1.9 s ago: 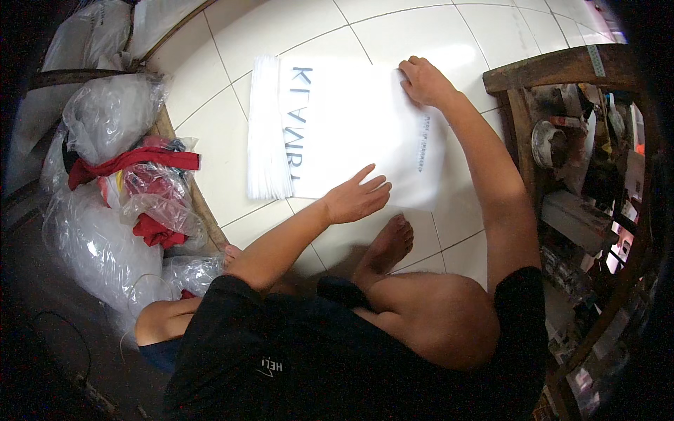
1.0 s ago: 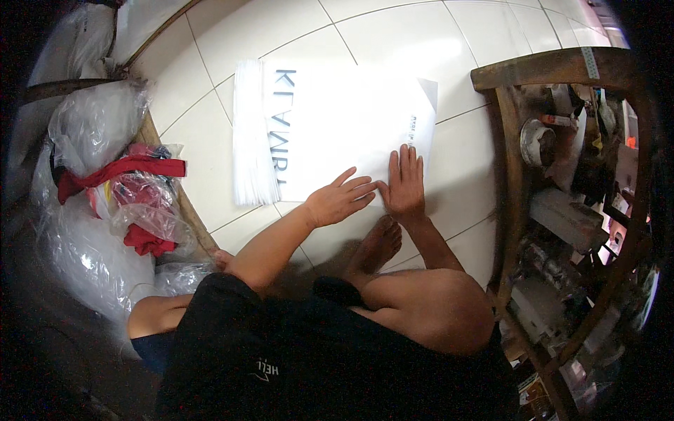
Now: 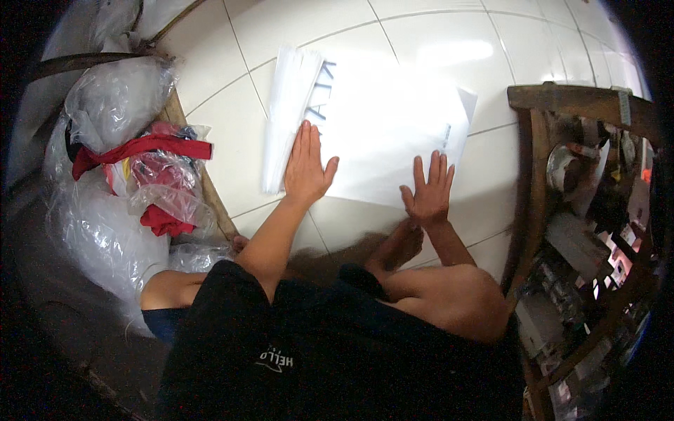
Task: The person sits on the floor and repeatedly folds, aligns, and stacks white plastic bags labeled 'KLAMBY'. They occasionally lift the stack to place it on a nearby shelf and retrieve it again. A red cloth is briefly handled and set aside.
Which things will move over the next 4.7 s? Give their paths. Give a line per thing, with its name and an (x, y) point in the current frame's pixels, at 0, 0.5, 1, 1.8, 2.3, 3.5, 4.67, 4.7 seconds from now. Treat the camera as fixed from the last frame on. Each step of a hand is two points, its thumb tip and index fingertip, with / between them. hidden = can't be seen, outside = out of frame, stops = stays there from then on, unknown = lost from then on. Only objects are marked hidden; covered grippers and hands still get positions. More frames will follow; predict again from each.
stack of white KLAMBY plastic bags: (364, 128) (368, 129) (366, 133) (363, 131) (372, 128) (374, 127) (377, 50) (379, 49)
left hand: (333, 157)/(311, 125) (331, 156)/(311, 126) (395, 112)/(380, 74) (314, 100)/(281, 61) (307, 98)/(266, 68) (302, 93)/(276, 83) (306, 112)/(264, 96) (307, 111)/(267, 95)
right hand: (403, 187)/(419, 159) (416, 123)/(434, 89) (414, 129)/(428, 92) (418, 121)/(435, 86) (443, 148)/(467, 142) (445, 135)/(451, 134) (430, 165)/(449, 153) (427, 163)/(449, 152)

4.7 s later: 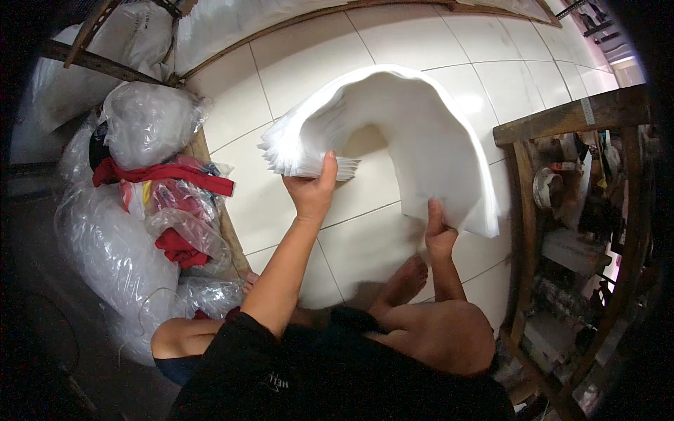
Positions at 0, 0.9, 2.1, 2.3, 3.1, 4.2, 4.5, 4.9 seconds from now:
stack of white KLAMBY plastic bags: (388, 105) (398, 126) (70, 294) hidden hidden hidden hidden hidden
left hand: (332, 155)/(297, 139) (324, 147)/(296, 136) (134, 221)/(153, 204) unknown

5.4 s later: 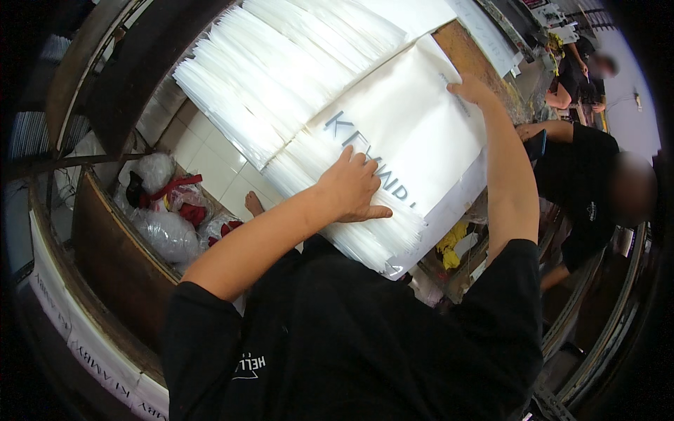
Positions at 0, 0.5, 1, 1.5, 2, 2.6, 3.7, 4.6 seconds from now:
stack of white KLAMBY plastic bags: (392, 135) (393, 136) (392, 135) (407, 142) (397, 151) hidden hidden hidden
left hand: (387, 214)/(363, 183) (388, 212)/(365, 182) (388, 210)/(366, 182) (395, 209)/(373, 181) (251, 171)/(252, 148) unknown
right hand: (448, 87)/(454, 82) (449, 86)/(460, 68) (463, 157)/(485, 151) (459, 162)/(477, 144) (453, 104)/(463, 86) unknown

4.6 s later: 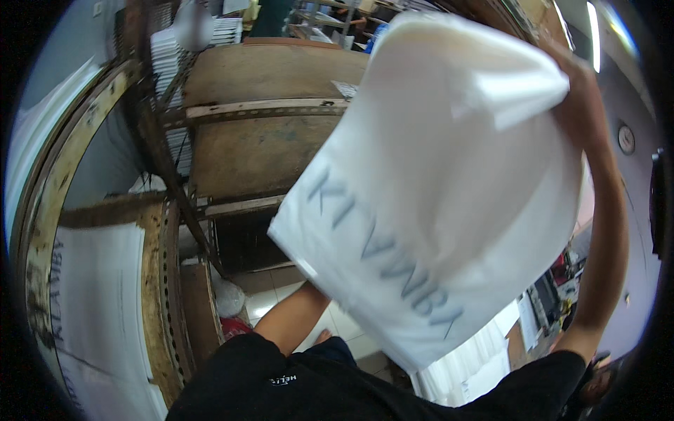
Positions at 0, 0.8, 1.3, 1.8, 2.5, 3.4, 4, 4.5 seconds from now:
stack of white KLAMBY plastic bags: (432, 189) (345, 269) (307, 315) (305, 328) (304, 330) (292, 333) (300, 319) (305, 321)
left hand: (332, 209)/(376, 200) (253, 312)/(280, 297) (267, 324)/(268, 324) (269, 332)/(264, 329) (283, 332)/(266, 328) (284, 333)/(275, 330) (298, 322)/(285, 316) (304, 330)/(286, 318)
right hand: (544, 71)/(533, 49) (412, 213)/(409, 205) (329, 290)/(330, 286) (339, 317)/(341, 316) (335, 323)/(336, 318) (302, 341)/(302, 327) (315, 322)/(316, 314) (319, 324)/(322, 304)

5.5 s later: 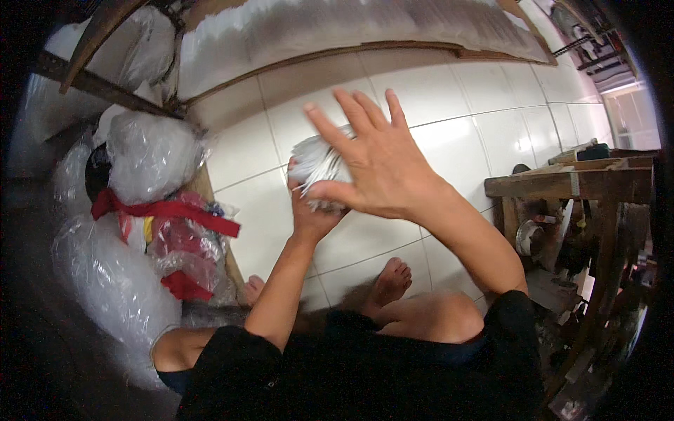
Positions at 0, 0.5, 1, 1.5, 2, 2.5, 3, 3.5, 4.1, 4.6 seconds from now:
stack of white KLAMBY plastic bags: (329, 166) (331, 161) (333, 160) (385, 145) (368, 164) (373, 165) (382, 164) (356, 146) (342, 189) (356, 191)
left hand: (356, 204)/(328, 161) (343, 206)/(309, 166) (349, 198)/(303, 158) (351, 200)/(315, 158) (358, 198)/(316, 154) (358, 200)/(313, 156) (347, 188)/(348, 171) (346, 176)/(335, 159) (301, 176)/(278, 167) (300, 175)/(279, 166)
right hand: (312, 196)/(309, 106) (309, 191)/(314, 78) (307, 198)/(309, 88) (269, 223)/(258, 122) (346, 137)/(369, 61) (305, 112)/outside (390, 218)/(418, 186) (383, 193)/(388, 178) (362, 196)/(361, 178) (407, 214)/(411, 211)

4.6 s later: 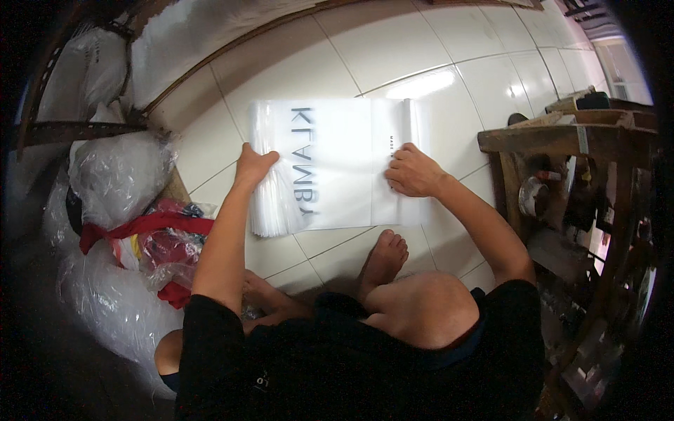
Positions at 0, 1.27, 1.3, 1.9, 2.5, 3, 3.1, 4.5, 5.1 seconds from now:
left hand: (275, 156)/(253, 150) (270, 152)/(236, 142) (268, 151)/(230, 140) (284, 159)/(261, 131) (282, 160)/(265, 149) (273, 156)/(270, 137) (270, 155)/(269, 136) (288, 146)/(281, 143) (284, 145)/(268, 136)
right hand: (396, 182)/(401, 178) (430, 161)/(438, 157) (427, 160)/(437, 155) (429, 160)/(441, 145) (431, 162)/(439, 137) stops

